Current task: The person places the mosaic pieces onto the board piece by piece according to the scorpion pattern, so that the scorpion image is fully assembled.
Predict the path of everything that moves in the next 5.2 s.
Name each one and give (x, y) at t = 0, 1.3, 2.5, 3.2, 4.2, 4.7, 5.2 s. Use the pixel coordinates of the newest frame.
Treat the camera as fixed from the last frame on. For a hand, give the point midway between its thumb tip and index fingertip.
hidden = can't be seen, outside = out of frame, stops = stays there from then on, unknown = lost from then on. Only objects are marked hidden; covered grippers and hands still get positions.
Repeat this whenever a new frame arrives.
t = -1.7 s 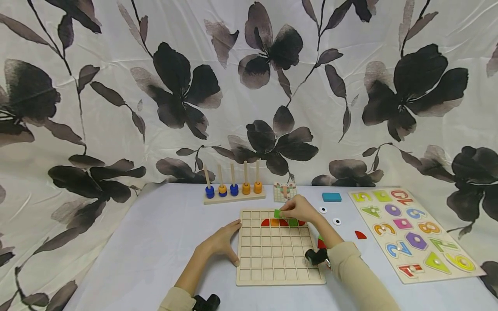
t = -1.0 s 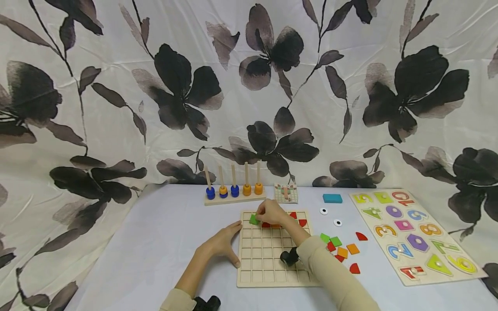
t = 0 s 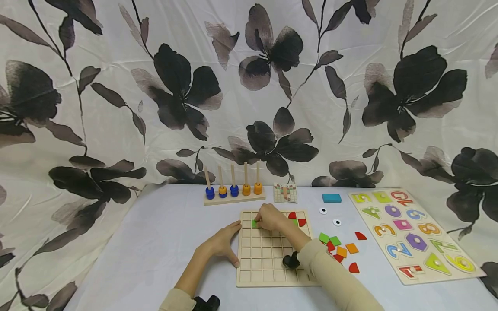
green square tile: (324, 238) (324, 238) (320, 232) stops
right hand: (248, 222) (319, 232) (313, 231) (314, 225) (334, 241) (310, 246) (307, 238)

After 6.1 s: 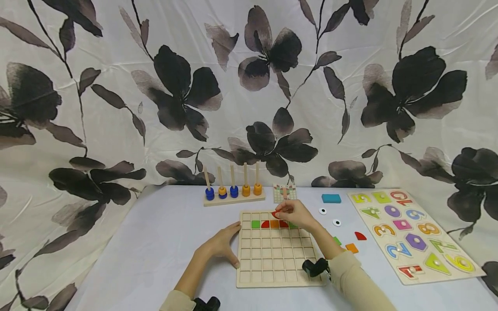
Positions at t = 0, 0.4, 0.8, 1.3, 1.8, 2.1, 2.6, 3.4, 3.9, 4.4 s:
red quarter-circle tile: (275, 214) (259, 212) (248, 214) (246, 223) stops
right hand: (269, 213) (253, 210) (243, 213) (240, 221) (240, 225) (239, 225) (242, 223) (333, 224) (352, 238) (350, 236)

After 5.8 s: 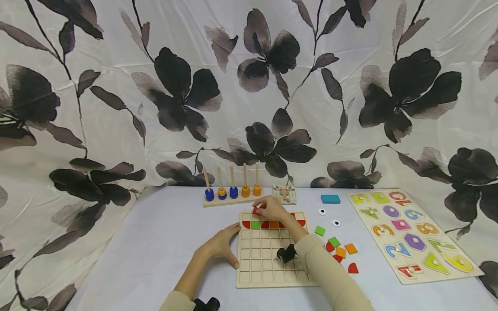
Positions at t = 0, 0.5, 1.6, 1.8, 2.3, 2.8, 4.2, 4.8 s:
round white eye tile: (322, 212) (322, 212) (322, 212) (322, 212) (322, 211) (322, 211) (293, 209) (265, 215)
right hand: (249, 208) (246, 212) (250, 215) (262, 210) (309, 206) (316, 211) (286, 205) (260, 211)

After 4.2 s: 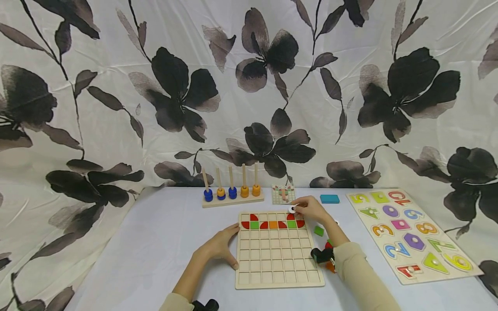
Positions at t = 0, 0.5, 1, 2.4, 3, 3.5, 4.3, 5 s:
round white eye tile: (292, 209) (264, 215) stops
round white eye tile: (337, 222) (337, 222) (337, 222) (337, 222) (336, 224) (336, 224) (322, 217) (283, 214)
right hand: (285, 205) (259, 212) (255, 215) (316, 210) (326, 219) (325, 222) (315, 213) (278, 210)

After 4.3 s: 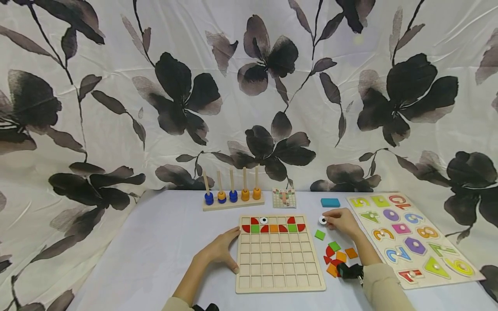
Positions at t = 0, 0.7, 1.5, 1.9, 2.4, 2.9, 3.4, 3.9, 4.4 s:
round white eye tile: (323, 220) (284, 217) stops
right hand: (315, 216) (279, 213) (274, 219) (283, 214) (324, 229) (327, 238) (313, 232) stops

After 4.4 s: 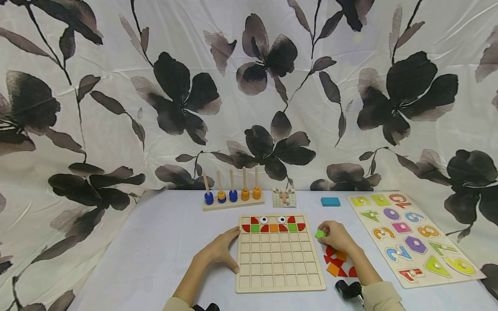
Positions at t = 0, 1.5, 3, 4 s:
green square tile: (320, 233) (283, 236) stops
right hand: (310, 234) (275, 234) (326, 245) (324, 245)

